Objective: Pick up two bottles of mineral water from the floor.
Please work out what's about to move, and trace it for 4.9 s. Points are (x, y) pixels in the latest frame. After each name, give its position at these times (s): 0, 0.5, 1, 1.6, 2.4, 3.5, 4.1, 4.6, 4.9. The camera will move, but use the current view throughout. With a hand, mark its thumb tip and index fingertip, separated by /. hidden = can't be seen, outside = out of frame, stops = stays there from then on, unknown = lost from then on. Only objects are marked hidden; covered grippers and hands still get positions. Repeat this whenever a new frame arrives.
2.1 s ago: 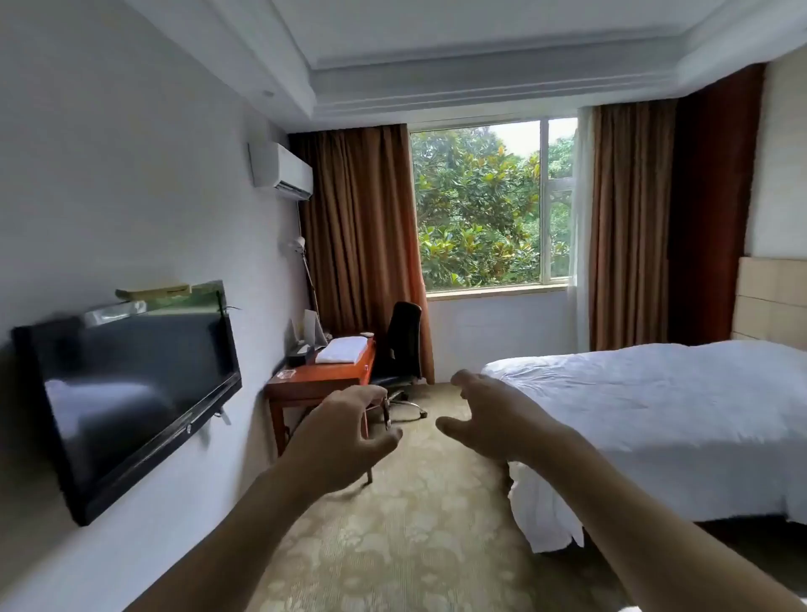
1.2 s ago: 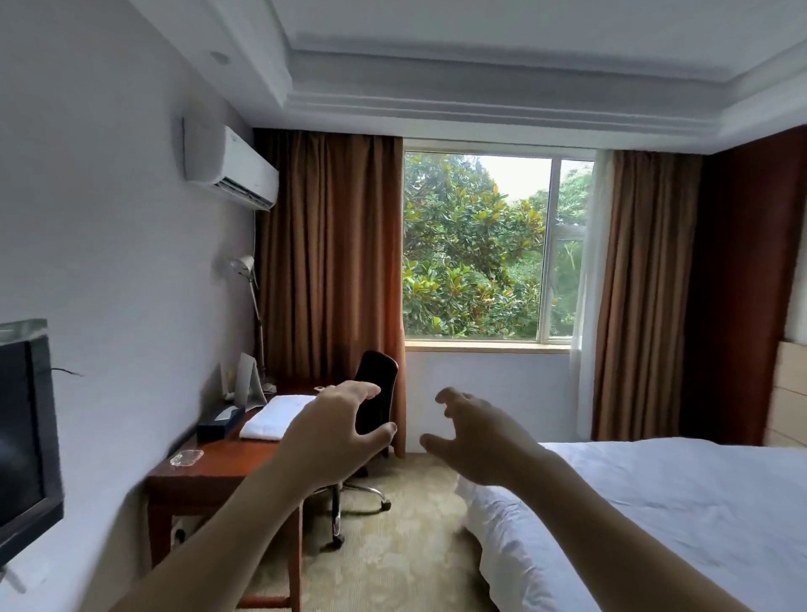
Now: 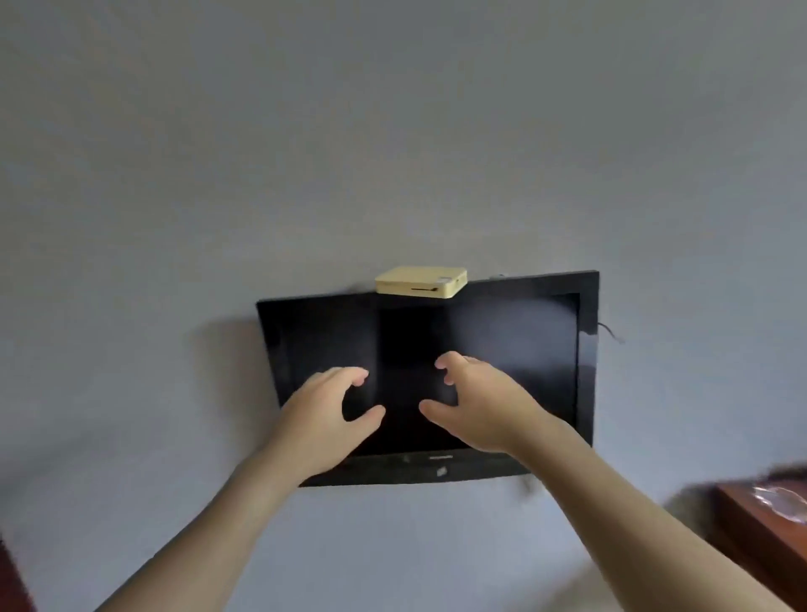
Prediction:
left hand: (383, 405)/(370, 367) outside unknown
right hand: (416, 397)/(432, 355) outside outside outside outside outside outside outside outside

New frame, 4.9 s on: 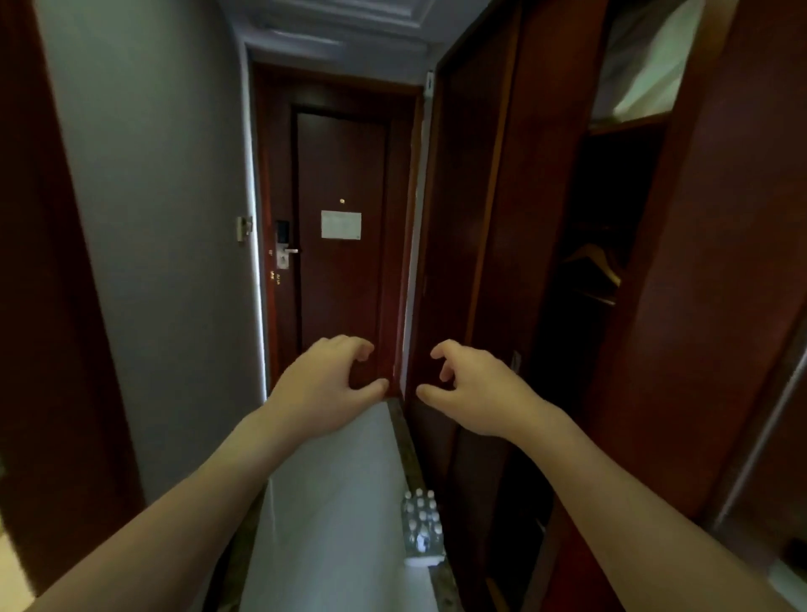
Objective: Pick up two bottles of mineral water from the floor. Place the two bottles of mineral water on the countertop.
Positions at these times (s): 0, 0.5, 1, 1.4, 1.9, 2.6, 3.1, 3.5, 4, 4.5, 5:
clear water bottle with white cap: hidden hidden hidden hidden (418, 446) (411, 538) (417, 453) (427, 330) (426, 259) (473, 267) (492, 315)
clear water bottle with white cap: hidden hidden hidden hidden (424, 448) (423, 541) (432, 457) (444, 335) (446, 264) (482, 267) (445, 306)
left hand: (387, 380)/(375, 343) (398, 323)/(391, 306) (408, 328)/(405, 321) (411, 364)/(411, 363) (413, 451)/(413, 447) (413, 546)/(413, 533) (421, 460)/(420, 451) (433, 332)/(433, 324) (431, 250)/(433, 249) (473, 258)/(482, 258) (485, 305)/(507, 304)
right hand: (413, 384)/(428, 345) (406, 325)/(419, 309) (411, 334)/(421, 328) (423, 368)/(432, 365) (421, 458)/(433, 459) (414, 542)/(426, 537) (421, 459)/(431, 457) (438, 330)/(443, 326) (437, 252)/(443, 251) (481, 258)/(498, 258) (486, 314)/(495, 307)

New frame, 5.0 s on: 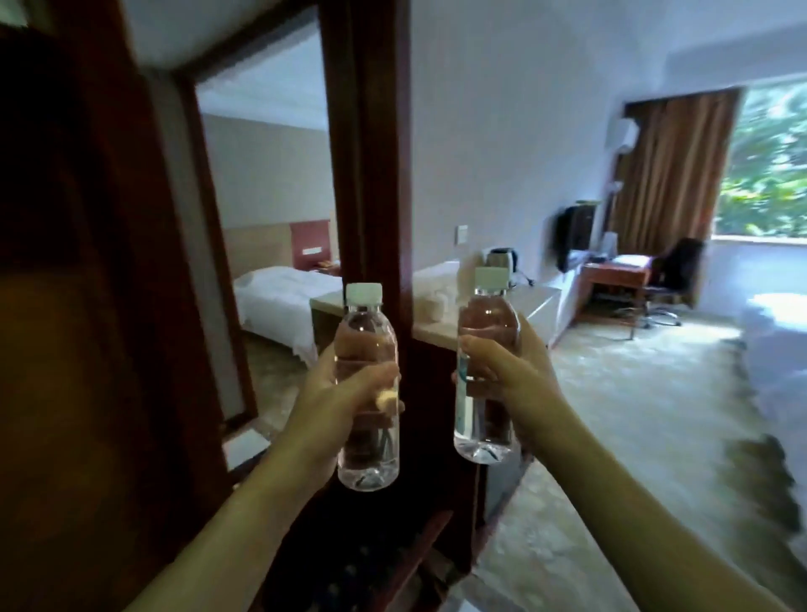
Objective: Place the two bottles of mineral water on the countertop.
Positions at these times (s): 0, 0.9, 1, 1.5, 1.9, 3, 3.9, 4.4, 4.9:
clear water bottle with white cap: (367, 389) (611, 278) (613, 264) (629, 252) (609, 244) (507, 280) (507, 281) (500, 285) (475, 280)
clear water bottle with white cap: (487, 367) (691, 272) (684, 260) (684, 249) (656, 238) (520, 272) (520, 274) (515, 277) (485, 273)
left hand: (393, 370)/(388, 348) (629, 270)/(622, 264) (630, 255)/(624, 253) (642, 247)/(639, 244) (619, 240)/(613, 238) (511, 284)/(502, 279) (517, 290)/(501, 286) (508, 299)/(500, 293) (482, 296)/(475, 288)
right hand: (456, 344)/(467, 323) (675, 262)/(686, 252) (670, 252)/(682, 243) (678, 241)/(682, 240) (647, 234)/(649, 232) (514, 279)/(510, 275) (517, 292)/(514, 282) (515, 296)/(513, 289) (485, 290)/(481, 284)

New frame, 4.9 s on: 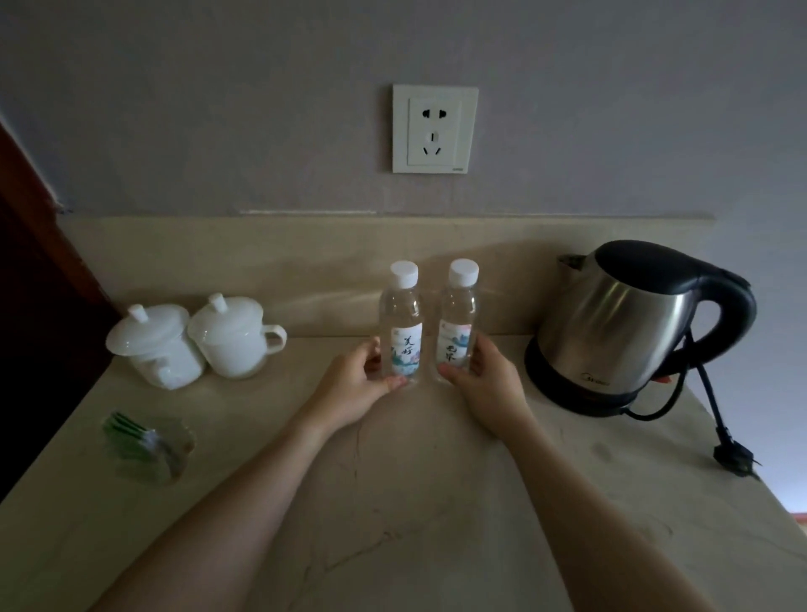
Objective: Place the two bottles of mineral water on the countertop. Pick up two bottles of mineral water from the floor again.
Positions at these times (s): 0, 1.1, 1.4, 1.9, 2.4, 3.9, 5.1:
clear water bottle with white cap: (402, 324) (399, 308) stops
clear water bottle with white cap: (456, 322) (443, 305) (443, 305) hidden hidden hidden hidden
left hand: (407, 383)/(402, 348) (403, 377)/(375, 339) (195, 487)/(178, 457) unknown
right hand: (438, 370)/(452, 345) (426, 376)/(447, 349) (211, 468)/(211, 448) unknown

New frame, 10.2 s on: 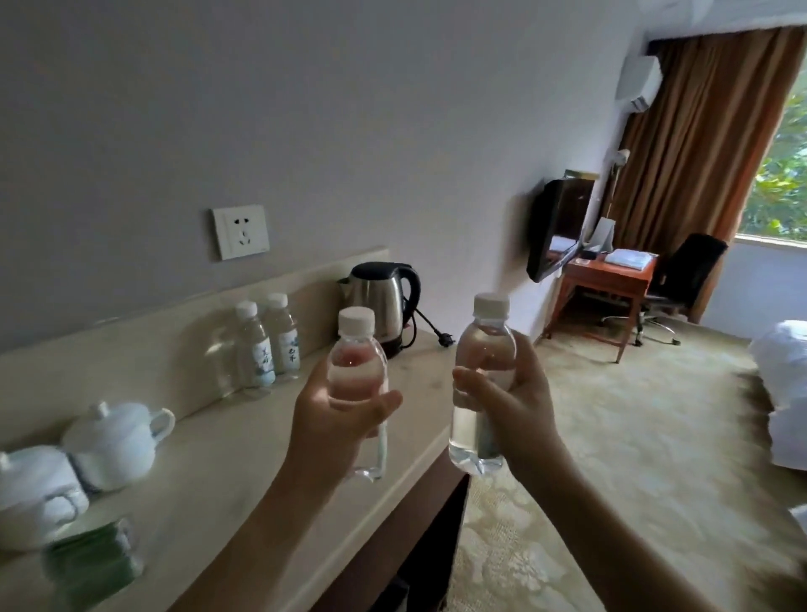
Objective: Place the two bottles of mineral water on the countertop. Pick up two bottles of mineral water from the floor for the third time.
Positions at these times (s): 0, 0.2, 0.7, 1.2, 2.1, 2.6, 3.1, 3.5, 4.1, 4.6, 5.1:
clear water bottle with white cap: (358, 394) (336, 372) (305, 395) (306, 400) (225, 362) (220, 362) (222, 361) (222, 361) hidden hidden hidden
clear water bottle with white cap: (483, 385) (411, 354) (359, 371) (354, 374) (309, 325) (306, 326) (305, 324) hidden hidden hidden hidden
left hand: (399, 398)/(375, 356) (373, 380)/(345, 350) (330, 408)/(301, 390) (331, 424)/(303, 416) (246, 391)/(224, 386) (241, 394)/(215, 384) (252, 396)/(203, 396) (192, 469)/(188, 455) unknown
right hand: (458, 373)/(479, 333) (390, 352)/(409, 322) (337, 382)/(358, 347) (352, 415)/(355, 387) (308, 360)/(311, 343) (307, 364)/(308, 343) (307, 369)/(324, 348) (209, 465)/(200, 440) unknown

